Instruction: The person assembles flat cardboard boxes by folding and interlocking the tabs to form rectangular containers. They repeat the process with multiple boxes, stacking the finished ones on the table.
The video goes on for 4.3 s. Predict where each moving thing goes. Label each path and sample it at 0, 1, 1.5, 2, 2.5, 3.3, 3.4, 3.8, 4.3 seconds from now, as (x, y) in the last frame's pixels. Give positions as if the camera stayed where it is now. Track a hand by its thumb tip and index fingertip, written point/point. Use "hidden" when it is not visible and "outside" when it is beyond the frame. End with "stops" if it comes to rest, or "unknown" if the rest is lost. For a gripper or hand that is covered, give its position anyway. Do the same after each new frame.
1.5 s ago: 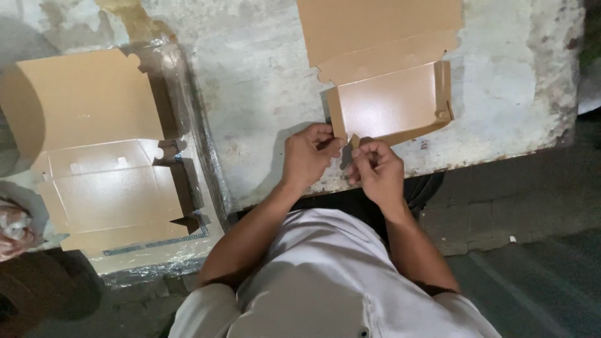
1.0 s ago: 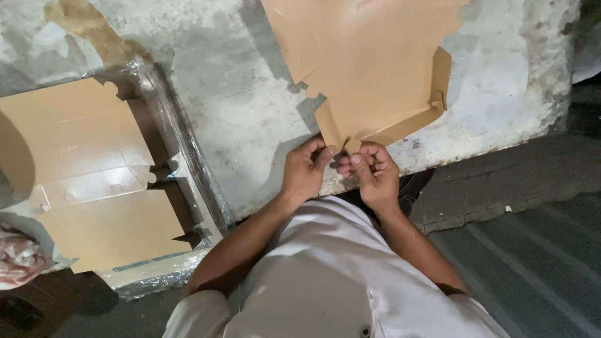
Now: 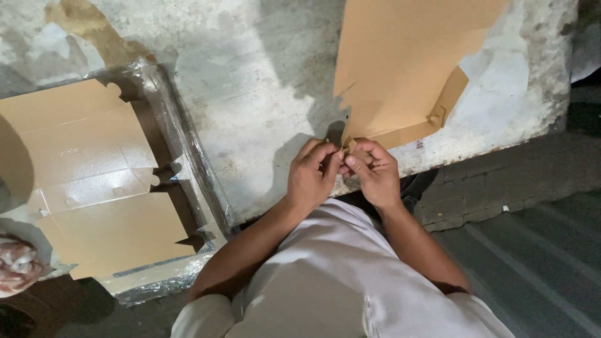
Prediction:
brown cardboard clamshell box: (404, 70) (336, 61) (343, 78) (342, 88) (342, 82) (344, 85) (346, 83) (348, 80) (342, 98)
left hand: (338, 152)/(336, 149) (339, 152)/(326, 157) (279, 140)/(277, 150) (299, 122)/(278, 119) (352, 155)/(359, 122) (288, 81)/(286, 74) (306, 89)/(303, 87) (317, 99)/(304, 96) (281, 49)/(253, 30)
right hand: (347, 155)/(352, 149) (328, 176)/(327, 138) (405, 148)/(423, 132) (374, 147)/(406, 120) (361, 144)/(368, 115) (371, 135)/(367, 120) (369, 136)/(367, 119) (376, 131)/(367, 124) (425, 122)/(441, 98)

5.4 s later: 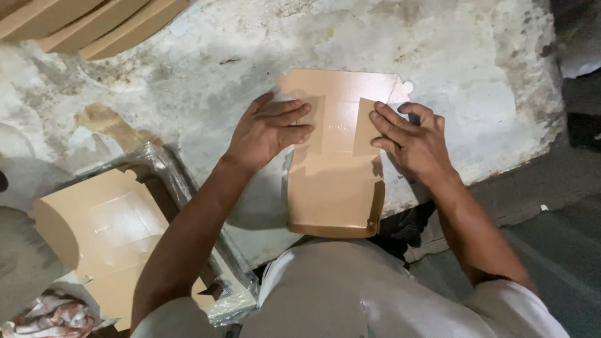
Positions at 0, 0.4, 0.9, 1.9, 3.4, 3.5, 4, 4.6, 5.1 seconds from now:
brown cardboard clamshell box: (338, 152) (338, 156) (336, 158) (334, 154) (330, 162) (331, 172) (335, 174) (331, 178) (332, 182)
left hand: (303, 139)/(310, 129) (308, 139)/(309, 122) (287, 99)/(276, 85) (284, 103)/(264, 80) (278, 106)/(271, 87) (283, 110)/(267, 88) (270, 126)/(264, 120) (283, 131)/(271, 118) (287, 117)/(278, 135)
right hand: (372, 142)/(372, 115) (380, 136)/(393, 105) (398, 124)/(438, 96) (383, 90)/(400, 71) (382, 86)/(394, 64) (372, 90)/(390, 62) (381, 89)/(397, 70) (374, 97)/(390, 87) (372, 100)/(391, 91)

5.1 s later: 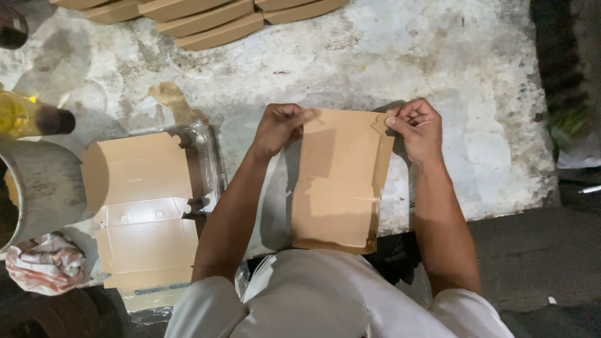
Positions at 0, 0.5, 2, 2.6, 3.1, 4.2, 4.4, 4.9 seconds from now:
brown cardboard clamshell box: (341, 180) (339, 174) (298, 182) (292, 204) (288, 203) (322, 196) (327, 193) (326, 206)
left hand: (317, 112)/(306, 125) (300, 93)/(307, 96) (343, 158)/(348, 159) (334, 168)/(339, 165) (332, 179)/(332, 171) (283, 163)/(249, 117) (293, 161)/(272, 127) (291, 178)/(296, 174)
right hand: (387, 119)/(404, 115) (389, 112)/(396, 99) (354, 161)/(352, 147) (348, 179)/(339, 178) (345, 178)/(355, 159) (369, 151)/(377, 108) (371, 143)/(368, 115) (385, 158)/(366, 149)

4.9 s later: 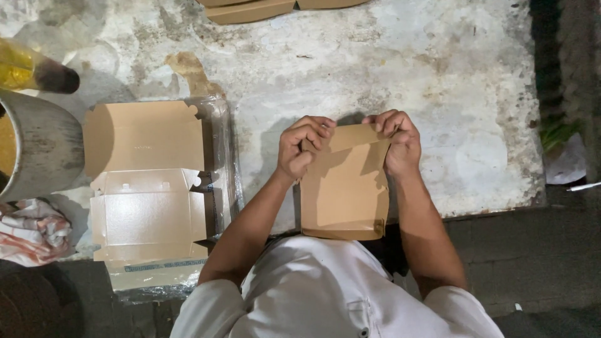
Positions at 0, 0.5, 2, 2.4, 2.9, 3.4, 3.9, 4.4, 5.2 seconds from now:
brown cardboard clamshell box: (346, 183) (343, 155) (349, 193) (339, 194) (336, 197) (348, 185) (361, 153) (355, 128) (371, 127)
left hand: (313, 153)/(318, 150) (316, 120)/(295, 92) (342, 153)/(348, 135) (341, 155)/(356, 142) (332, 154)/(343, 146) (315, 135)/(321, 119) (341, 187)/(359, 155) (343, 139)/(339, 139) (341, 131)/(335, 132)
right hand: (409, 138)/(386, 133) (439, 101)/(446, 100) (360, 142)/(361, 142) (344, 146)/(353, 137) (337, 151)/(347, 132) (369, 127)/(371, 118) (390, 127)/(393, 110) (366, 154)/(376, 145) (361, 150)/(357, 134)

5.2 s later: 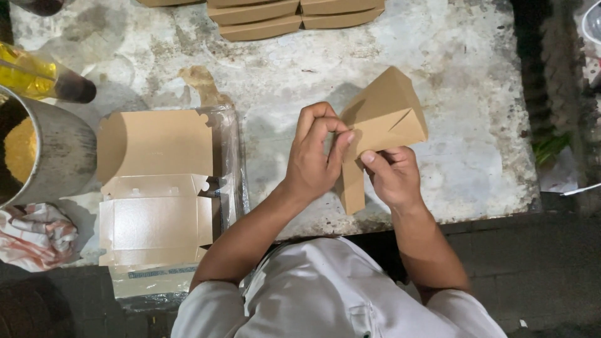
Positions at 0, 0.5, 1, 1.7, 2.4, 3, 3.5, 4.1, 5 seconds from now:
brown cardboard clamshell box: (376, 130) (369, 128) (367, 127) (358, 145) (318, 132) (349, 68) (346, 74) (376, 80) (355, 115)
left hand: (350, 130)/(344, 132) (355, 136)/(344, 133) (355, 135)/(341, 134) (354, 145)/(361, 133) (271, 108)/(267, 85) (330, 157)/(304, 112) (326, 120)/(298, 99) (353, 147)/(330, 106) (342, 128)/(351, 118)
right hand: (365, 152)/(361, 138) (361, 154)/(359, 136) (359, 155)/(356, 138) (356, 150)/(354, 136) (418, 130)/(418, 94) (401, 106)/(385, 102) (338, 146)/(340, 150) (344, 131)/(356, 102) (360, 134)/(354, 130)

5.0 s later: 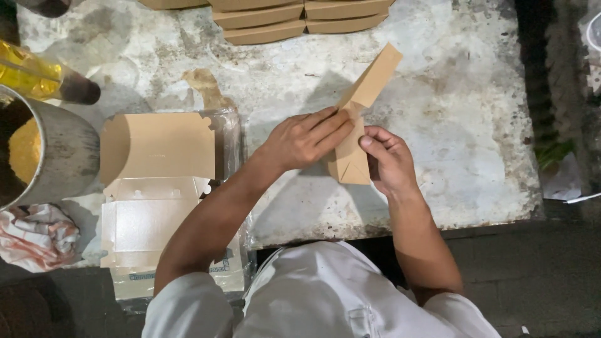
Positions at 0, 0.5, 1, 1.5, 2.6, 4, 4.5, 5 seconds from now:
brown cardboard clamshell box: (357, 120) (361, 128) (351, 131) (365, 138) (343, 144) (333, 152) (329, 145) (315, 132)
left hand: (344, 134)/(353, 124) (344, 150)/(348, 144) (347, 167)/(350, 156) (343, 163)/(349, 146) (301, 197)/(312, 136) (320, 149)/(326, 134) (293, 195)/(305, 161) (283, 161)/(277, 123)
right hand: (362, 140)/(356, 135) (360, 144)/(356, 145) (358, 148)/(356, 145) (351, 152)/(356, 136) (388, 133)/(392, 120) (355, 157)/(347, 127) (386, 136)/(383, 103) (377, 133)/(375, 109)

